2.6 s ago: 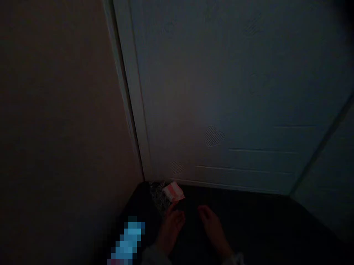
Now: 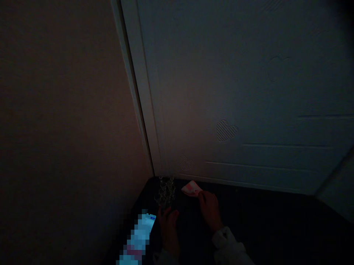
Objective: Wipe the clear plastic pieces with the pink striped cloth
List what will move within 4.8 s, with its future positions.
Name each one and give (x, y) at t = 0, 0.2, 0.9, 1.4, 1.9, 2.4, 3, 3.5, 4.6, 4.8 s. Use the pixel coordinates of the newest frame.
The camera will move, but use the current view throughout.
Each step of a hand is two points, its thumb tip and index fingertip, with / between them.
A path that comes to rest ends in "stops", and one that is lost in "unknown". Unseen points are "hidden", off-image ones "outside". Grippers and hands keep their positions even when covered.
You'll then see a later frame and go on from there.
pink and white striped cloth: (192, 189) (192, 190) (192, 190) (192, 190) (193, 195) (196, 201) (211, 207) (232, 215) (238, 218) (238, 208)
small clear plastic piece: hidden hidden hidden hidden (171, 206) (179, 205) (204, 213) hidden (219, 216) (213, 214)
left hand: (168, 209)/(162, 205) (168, 209)/(164, 205) (170, 208)/(168, 205) (171, 207)/(171, 206) (173, 206)/(174, 206) (182, 207)/(182, 207) (204, 219)/(204, 218) (217, 215)/(220, 204) (218, 218)/(219, 213) (214, 214)/(214, 211)
right hand: (197, 195)/(198, 190) (198, 195)/(199, 190) (191, 199)/(192, 193) (193, 199)/(193, 193) (196, 196)/(197, 191) (198, 195)/(198, 191) (225, 202)/(217, 204) (245, 209)/(232, 211) (248, 207)/(240, 211) (255, 204)/(241, 207)

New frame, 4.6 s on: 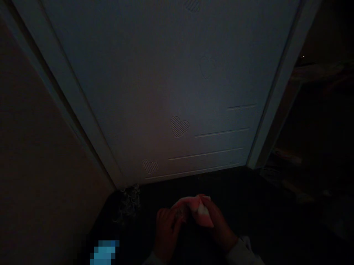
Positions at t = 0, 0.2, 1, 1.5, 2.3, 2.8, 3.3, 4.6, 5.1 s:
pink and white striped cloth: (197, 208) (196, 199) (186, 215) (187, 214) (185, 215) (184, 213) (186, 206) (188, 227) (187, 219)
left hand: (180, 217)/(181, 211) (177, 214)/(177, 210) (180, 218)/(181, 216) (176, 211)/(176, 205) (175, 208)/(174, 204) (174, 208)/(174, 206) (172, 207)/(172, 205) (177, 213)/(176, 206) (177, 213)/(176, 212)
right hand: (201, 196)/(197, 202) (206, 191)/(197, 197) (187, 217)/(181, 203) (189, 207)/(185, 201) (186, 211)/(182, 201) (187, 207)/(181, 202) (195, 199)/(187, 196) (183, 218)/(182, 218) (191, 202)/(186, 209)

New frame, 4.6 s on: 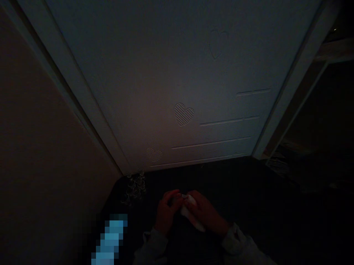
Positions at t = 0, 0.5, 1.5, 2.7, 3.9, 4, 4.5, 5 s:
pink and white striped cloth: (190, 209) (189, 203) (186, 197) (190, 198) (189, 202) stops
left hand: (180, 197)/(179, 192) (180, 197)/(179, 196) (180, 202)/(180, 194) (175, 194)/(175, 191) (173, 192)/(174, 190) stops
right hand: (185, 201)/(185, 202) (194, 188)/(189, 193) (190, 205)/(183, 197) (187, 202)/(185, 191) (191, 196)/(185, 189) (191, 197)/(185, 189) (192, 199)/(189, 199) (190, 199)/(189, 200)

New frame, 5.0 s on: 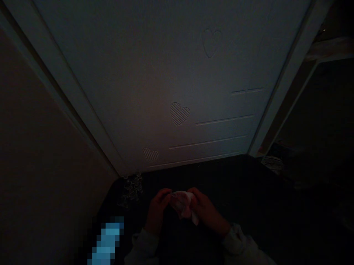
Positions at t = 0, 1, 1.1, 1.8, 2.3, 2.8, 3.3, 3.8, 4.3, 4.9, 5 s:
pink and white striped cloth: (185, 204) (184, 204) (185, 204) (184, 206) (185, 206) (184, 209) (184, 212) stops
right hand: (187, 199)/(186, 200) (188, 199)/(184, 198) (188, 199)/(185, 199) (187, 200)/(182, 196) (189, 197)/(187, 198) (187, 204)/(180, 196) (187, 208)/(181, 200) (189, 210)/(180, 199) (188, 209)/(181, 200) (186, 202)/(181, 200) (186, 201)/(182, 201)

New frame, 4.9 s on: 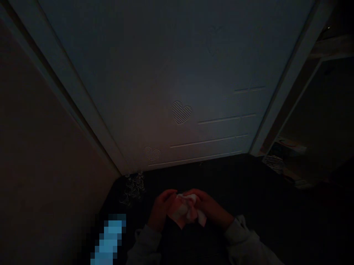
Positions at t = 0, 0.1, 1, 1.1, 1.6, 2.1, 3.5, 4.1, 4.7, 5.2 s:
pink and white striped cloth: (186, 208) (186, 209) (186, 195) (188, 190) (187, 193) (188, 193) (186, 193) (184, 193) (183, 194) (181, 194)
small clear plastic piece: hidden hidden (172, 184) (173, 185) hidden hidden (182, 194) (182, 194) (181, 195) (186, 199)
left hand: (175, 192)/(177, 192) (175, 192)/(177, 192) (164, 186)/(168, 186) (164, 187)/(167, 186) (180, 194)/(180, 191) (181, 195)/(181, 190) (174, 190)/(180, 190) (174, 191)/(178, 190) (175, 192)/(180, 192) (183, 199)/(183, 193)
right hand: (188, 200)/(183, 198) (188, 198)/(184, 198) (196, 184)/(190, 185) (199, 181)/(191, 182) (191, 192)/(187, 180) (188, 194)/(187, 182) (187, 199)/(181, 189) (184, 203)/(182, 188) (183, 204)/(179, 189) (184, 202)/(181, 194)

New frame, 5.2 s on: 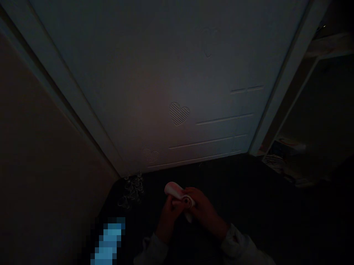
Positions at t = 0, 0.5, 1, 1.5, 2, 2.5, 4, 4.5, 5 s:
pink and white striped cloth: (180, 196) (180, 196) (181, 197) (184, 200) (186, 197) (187, 198) (184, 196) stops
small clear plastic piece: (185, 201) (183, 201) (183, 200) (171, 195) (175, 196) stops
left hand: (183, 201)/(182, 195) (179, 198)/(180, 197) (177, 197)/(179, 198) (173, 195)/(169, 188) (179, 200)/(172, 189) (181, 200)/(177, 191) (174, 194)/(173, 189) (176, 195)/(175, 190) (175, 195)/(175, 192)
right hand: (183, 204)/(180, 196) (185, 203)/(179, 198) (184, 203)/(181, 199) (186, 199)/(180, 192) (188, 195)/(184, 191) (190, 194)/(193, 191) (189, 201)/(185, 192) (189, 202)/(184, 200) (187, 199)/(188, 206)

